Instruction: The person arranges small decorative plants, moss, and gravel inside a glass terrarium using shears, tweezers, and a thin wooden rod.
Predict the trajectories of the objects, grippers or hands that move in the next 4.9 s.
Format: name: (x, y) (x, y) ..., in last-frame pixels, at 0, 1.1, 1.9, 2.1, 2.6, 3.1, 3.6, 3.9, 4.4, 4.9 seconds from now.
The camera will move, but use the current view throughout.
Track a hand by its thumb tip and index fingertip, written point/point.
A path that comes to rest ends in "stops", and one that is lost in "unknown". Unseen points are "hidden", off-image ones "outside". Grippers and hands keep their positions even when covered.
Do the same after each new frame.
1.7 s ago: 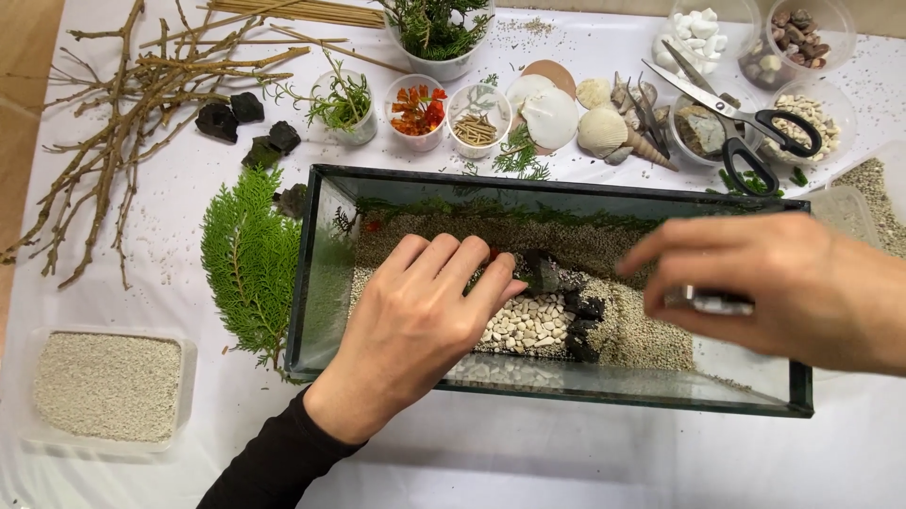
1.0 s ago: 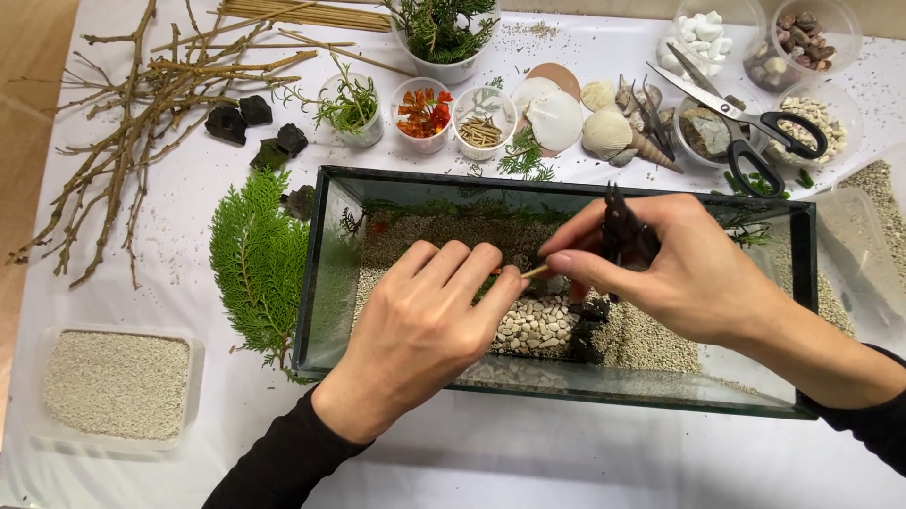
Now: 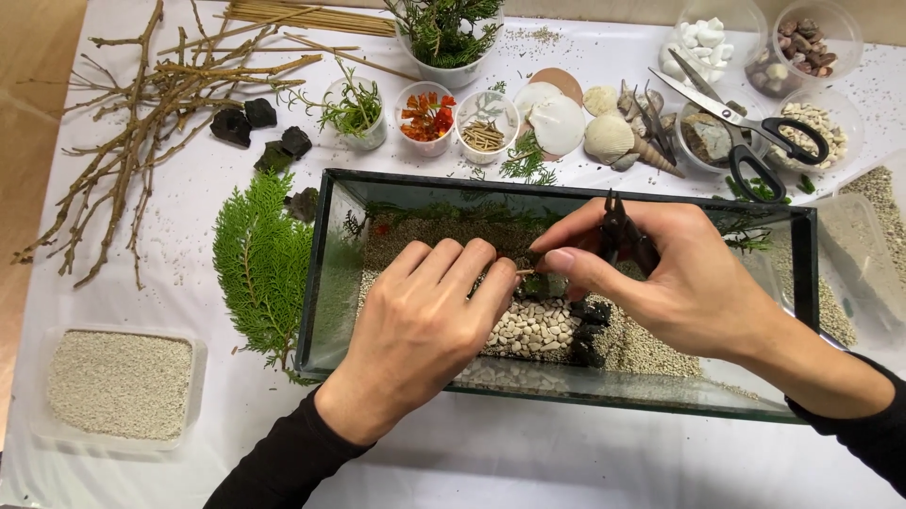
black-handled cutting pliers: (621, 235) (575, 79) (541, 103) stops
short thin wooden stick: (525, 271) (524, 273) (520, 260) (513, 253) (502, 252) (463, 240) (420, 229) (424, 229) (430, 229) (431, 225)
left hand: (503, 259)/(487, 282) (488, 262)/(505, 250) (490, 254)/(503, 248) (480, 250)/(498, 237) (470, 249)/(483, 236) (432, 236)/(441, 231) (421, 225)/(406, 223) (419, 225)/(408, 230) (426, 222)/(414, 227) (427, 222)/(418, 218)
right hand: (549, 260)/(536, 253) (548, 104)/(571, 69) (517, 117)/(541, 59) (527, 64)/(540, 34) (531, 266)/(525, 241) (473, 264)/(468, 239) (433, 238)/(435, 222) (433, 241)/(428, 222) (436, 236)/(436, 224) (439, 231)/(440, 220)

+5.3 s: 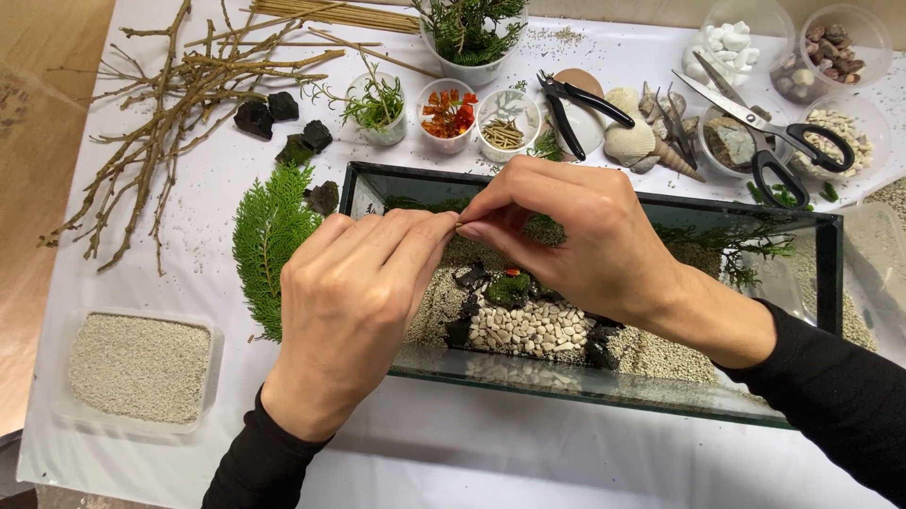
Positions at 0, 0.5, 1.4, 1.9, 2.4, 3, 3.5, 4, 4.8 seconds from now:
left hand: (448, 222)/(449, 216) (451, 224)/(446, 218) (452, 228)/(441, 226) (427, 233)/(414, 180) (428, 234)/(409, 173) (431, 233)/(408, 173) (428, 231)/(407, 171) (429, 230)/(409, 172) (423, 218)/(407, 171)
right hand: (463, 229)/(468, 219) (465, 224)/(466, 219) (460, 234)/(463, 224) (512, 111)/(524, 109) (520, 107)/(513, 114) (534, 55)/(560, 95) (513, 114)/(501, 102) (389, 103)/(379, 97) (372, 62)/(363, 65)

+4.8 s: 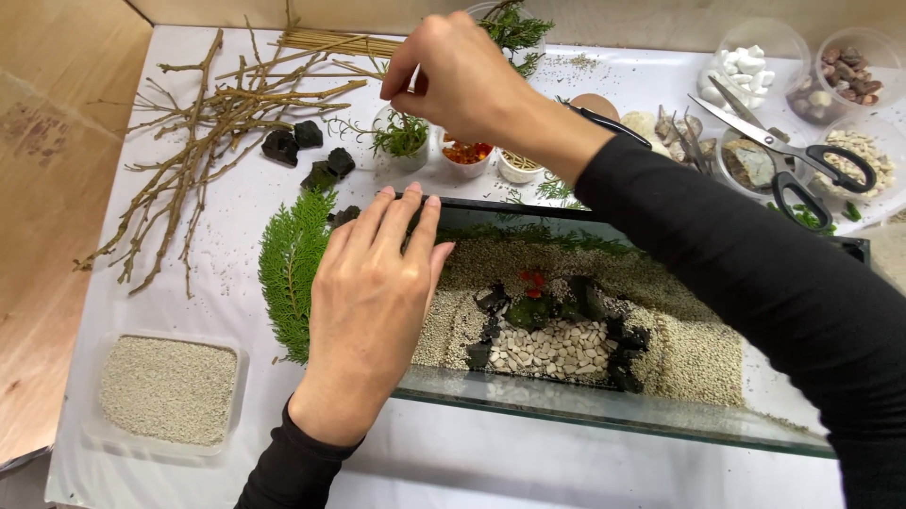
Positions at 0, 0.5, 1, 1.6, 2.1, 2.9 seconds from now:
black-handled cutting pliers: (595, 122) (595, 122) (595, 122) (595, 122) (595, 122) (578, 136)
small green plant sprig: (382, 82) (520, 186) (538, 259) (544, 258) (523, 266) (519, 241)
left hand: (447, 244)/(431, 199) (464, 248)/(435, 200) (518, 289)/(505, 283) (511, 285)/(506, 277) (491, 272)/(491, 258) (480, 262)/(482, 251)
right hand: (396, 93)/(388, 97) (519, 180)/(535, 163) (524, 295)/(565, 253) (524, 287)/(549, 231) (605, 133)/(609, 94) (565, 162)/(583, 98)

